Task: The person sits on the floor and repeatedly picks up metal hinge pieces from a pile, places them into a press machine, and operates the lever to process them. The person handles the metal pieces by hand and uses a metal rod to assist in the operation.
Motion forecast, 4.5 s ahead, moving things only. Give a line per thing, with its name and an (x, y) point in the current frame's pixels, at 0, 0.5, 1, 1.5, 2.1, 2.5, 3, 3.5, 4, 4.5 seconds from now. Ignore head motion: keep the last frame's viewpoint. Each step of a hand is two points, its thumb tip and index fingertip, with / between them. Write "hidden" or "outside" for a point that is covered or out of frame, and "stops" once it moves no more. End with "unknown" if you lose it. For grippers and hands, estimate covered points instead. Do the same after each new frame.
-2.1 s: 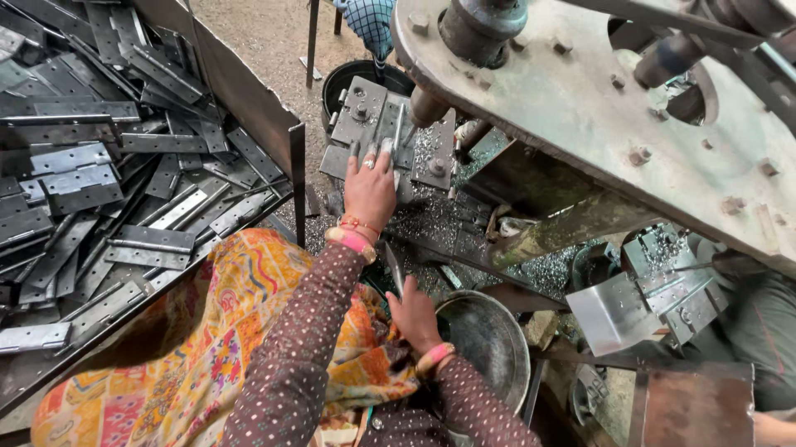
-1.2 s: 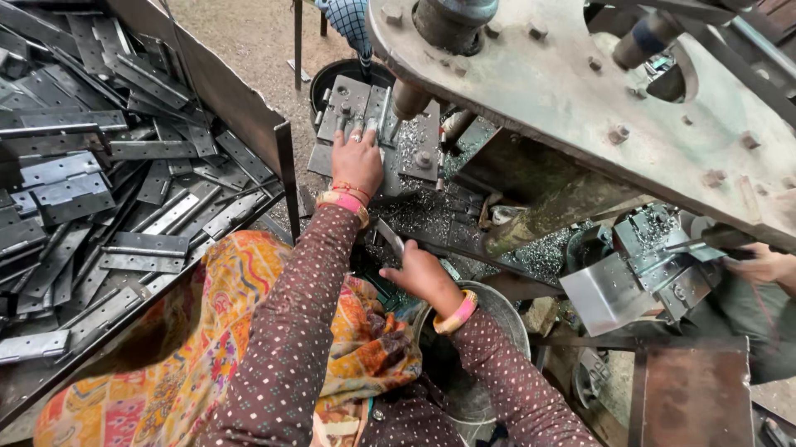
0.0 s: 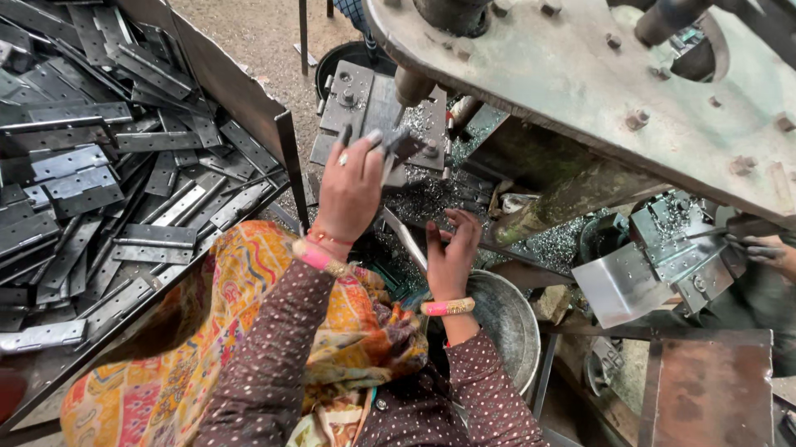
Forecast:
metal press lever: (407, 241) (407, 241) (394, 244) (402, 244) (398, 253) (401, 242) (402, 249) (392, 261) (371, 257) (371, 257)
steel hinge: (396, 149) (339, 138) (381, 147) (389, 147) (390, 140) (389, 135) (393, 122) (385, 118) (373, 112) (373, 112)
steel hinge: (154, 243) (154, 243) (154, 243) (154, 243) (154, 243) (154, 243) (154, 243) (154, 243) (154, 243) (127, 272)
left hand: (380, 164)/(378, 156) (351, 168)/(324, 160) (375, 177)/(372, 167) (380, 179)/(378, 171) (385, 170)/(381, 159) (380, 179)/(378, 168) (387, 169)/(384, 160) (377, 171)/(378, 168) (126, 286)/(128, 270) (126, 295)/(121, 285)
right hand: (428, 223)/(446, 213) (428, 226)/(444, 215) (395, 258)/(421, 238) (392, 279)/(418, 262) (392, 283)/(416, 267) (393, 275)/(419, 256) (394, 279)/(418, 261) (389, 294)/(410, 283) (391, 255)/(403, 239) (390, 256)/(403, 239)

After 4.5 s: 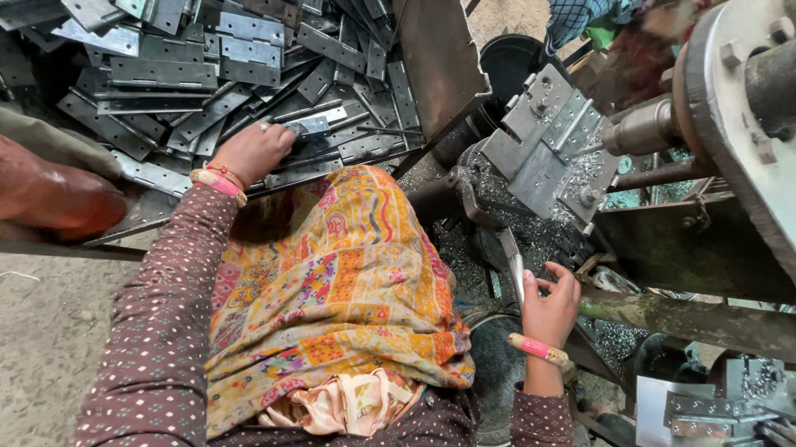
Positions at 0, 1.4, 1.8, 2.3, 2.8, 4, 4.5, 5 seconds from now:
metal press lever: (514, 264) (538, 260) (527, 265) (521, 260) (524, 259) (524, 266) (514, 269) (498, 278)
steel hinge: (575, 129) (575, 129) (592, 130) (602, 116) hidden hidden hidden hidden
steel hinge: (289, 134) (549, 177) (557, 176) (563, 158) (569, 157) (578, 158) (587, 140) (586, 138)
left hand: (284, 155)/(285, 144) (556, 210)/(551, 191) (554, 196)/(554, 188) (550, 199)/(553, 184) (559, 194)/(555, 181) (560, 196)/(562, 186) (562, 189)/(565, 179) (564, 173)/(564, 169)
right hand: (528, 274)/(549, 267) (531, 272)/(554, 267) (514, 281)/(539, 278) (493, 286)/(523, 285) (496, 286)/(526, 284) (492, 291)/(523, 291) (483, 292)/(508, 290) (471, 295)/(497, 293)

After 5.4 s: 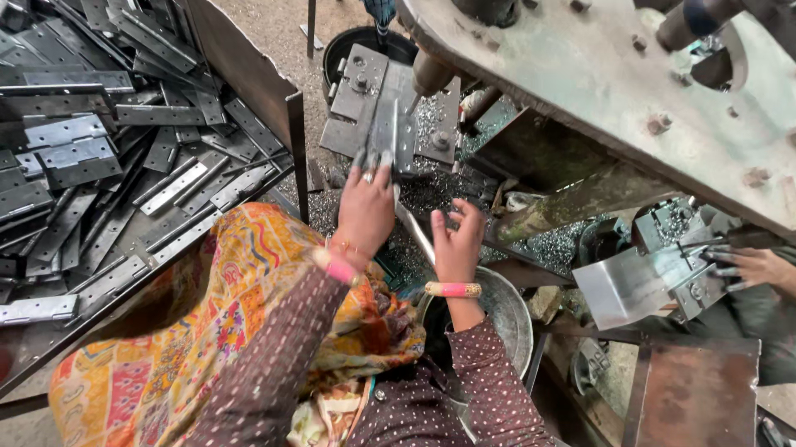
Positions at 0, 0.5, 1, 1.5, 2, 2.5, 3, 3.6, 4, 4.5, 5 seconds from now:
metal press lever: (414, 232) (414, 232) (414, 232) (406, 232) (405, 224) (403, 236) (399, 245) (396, 240) (393, 253) (389, 247) (390, 258)
steel hinge: (393, 134) (397, 135) (364, 134) (394, 132) (394, 129) (396, 124) (393, 117) (390, 91) (387, 92) (386, 99) (386, 99)
left hand: (391, 194)/(388, 183) (400, 158)/(397, 148) (375, 168)/(346, 156) (388, 167)/(386, 159) (387, 170)/(383, 164) (383, 168)/(381, 157) (382, 170)/(380, 159) (384, 147)/(381, 138) (377, 134)/(374, 127) (207, 204)/(197, 181) outside
right hand: (435, 213)/(457, 200) (443, 211)/(460, 202) (444, 219)/(458, 209) (401, 250)/(428, 229) (398, 258)/(425, 236) (398, 269)/(421, 253) (391, 273)/(414, 258) (388, 272)/(410, 260) (390, 278)/(410, 268) (396, 266)/(419, 266) (409, 251)/(416, 249)

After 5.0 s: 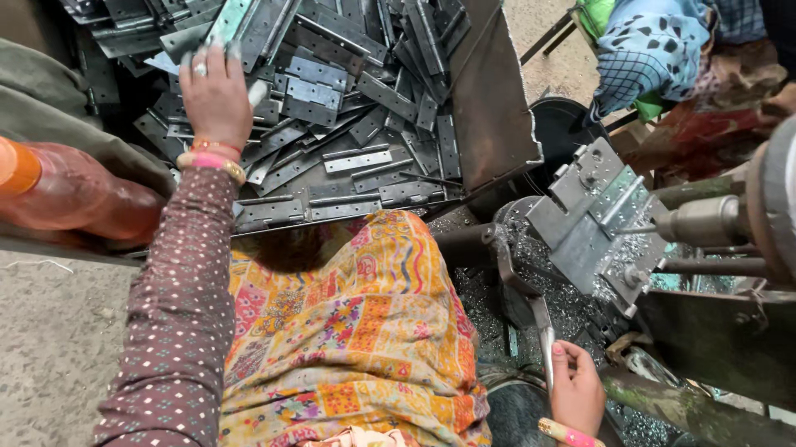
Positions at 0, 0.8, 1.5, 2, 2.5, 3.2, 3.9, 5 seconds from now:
metal press lever: (545, 341) (541, 333) (546, 321) (562, 332) (565, 340) (567, 330) (543, 336) (543, 329)
steel hinge: (618, 202) (618, 202) (618, 202) (618, 202) (618, 202) (618, 202) (642, 204) hidden
steel hinge: (233, 27) (252, 32) (323, 54) (636, 263) (670, 290) (636, 263) (645, 273) (650, 249)
left hand: (262, 89)/(234, 52) (254, 75)/(248, 68) (297, 84)/(299, 70) (579, 253)/(573, 250) (601, 311)/(617, 296) (578, 257)/(566, 231) (584, 284)/(585, 265) (592, 266)/(591, 258)
right hand: (557, 346)/(557, 346) (551, 342)/(554, 343) (550, 347)/(554, 345) (556, 343)/(565, 344) (554, 339)/(565, 343) (557, 339)/(569, 341) (517, 351)/(543, 356) (510, 352)/(540, 359)

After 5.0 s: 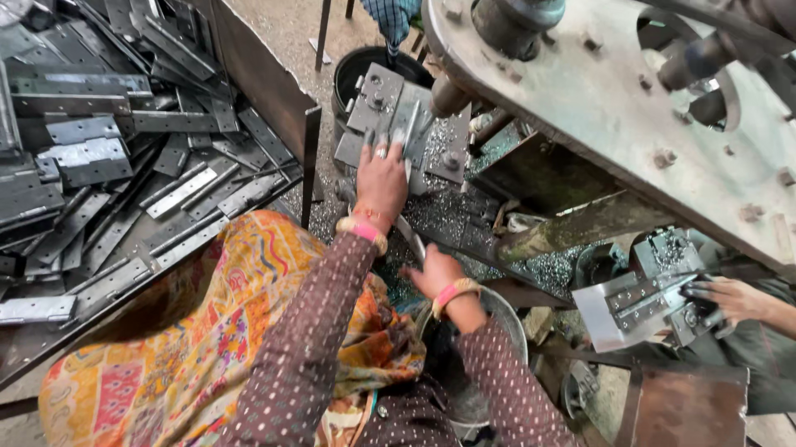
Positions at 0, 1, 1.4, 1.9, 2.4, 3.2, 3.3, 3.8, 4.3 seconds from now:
metal press lever: (412, 241) (403, 255) (419, 242) (419, 242) (419, 242) (410, 239) (407, 245) (407, 235) (400, 246)
steel hinge: (408, 130) (406, 106) (399, 168) (382, 154) (361, 149) (403, 139) (402, 139) (402, 121) (402, 110)
left hand: (400, 170)/(398, 164) (395, 139)/(396, 138) (399, 215)/(397, 202) (416, 163)/(412, 158) (397, 187)/(377, 165) (393, 178)/(391, 165) (396, 173)/(392, 162) (392, 169)/(391, 153) (395, 162)/(393, 153)
right hand: (403, 276)/(430, 263) (394, 276)/(417, 268) (446, 225)/(465, 214) (446, 229)/(463, 220) (440, 230)/(455, 221) (399, 276)/(427, 258) (400, 275)/(424, 261) (396, 269)/(424, 256) (391, 280)/(418, 264)

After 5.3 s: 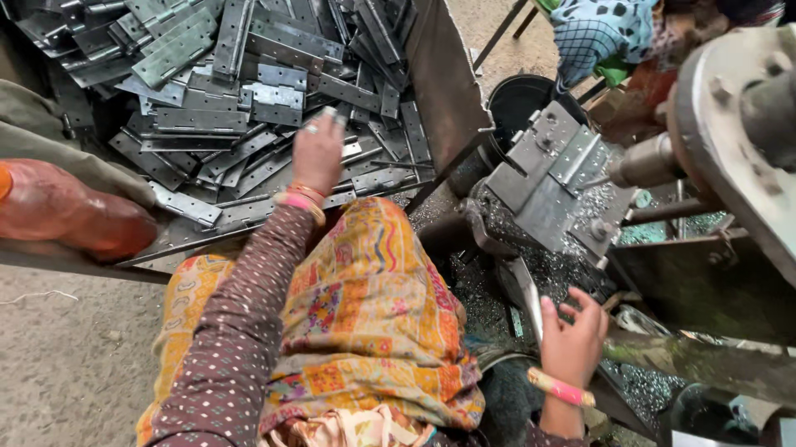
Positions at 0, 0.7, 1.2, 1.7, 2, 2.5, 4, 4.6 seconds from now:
metal press lever: (526, 296) (526, 296) (525, 272) (532, 276) (535, 279) (528, 273) (492, 291) (490, 291)
steel hinge: (578, 161) (578, 161) (578, 161) (578, 161) (578, 161) (605, 145) hidden hidden
shiny bluish steel hinge: (281, 79) (298, 74) (514, 116) (573, 200) (573, 213) (588, 196) (602, 171) (606, 157)
left hand: (336, 142)/(340, 119) (299, 76)/(304, 72) (482, 130)/(494, 111) (549, 221)/(536, 185) (541, 246)/(541, 224) (551, 220)/(553, 208) (563, 206)/(560, 201) (566, 181)/(564, 180)
right hand: (546, 301)/(572, 290) (544, 294)/(564, 286) (546, 290)/(566, 284) (553, 289)/(571, 284) (552, 287)/(569, 284) (542, 292)/(559, 288) (483, 310)/(503, 315) (480, 308)/(504, 310)

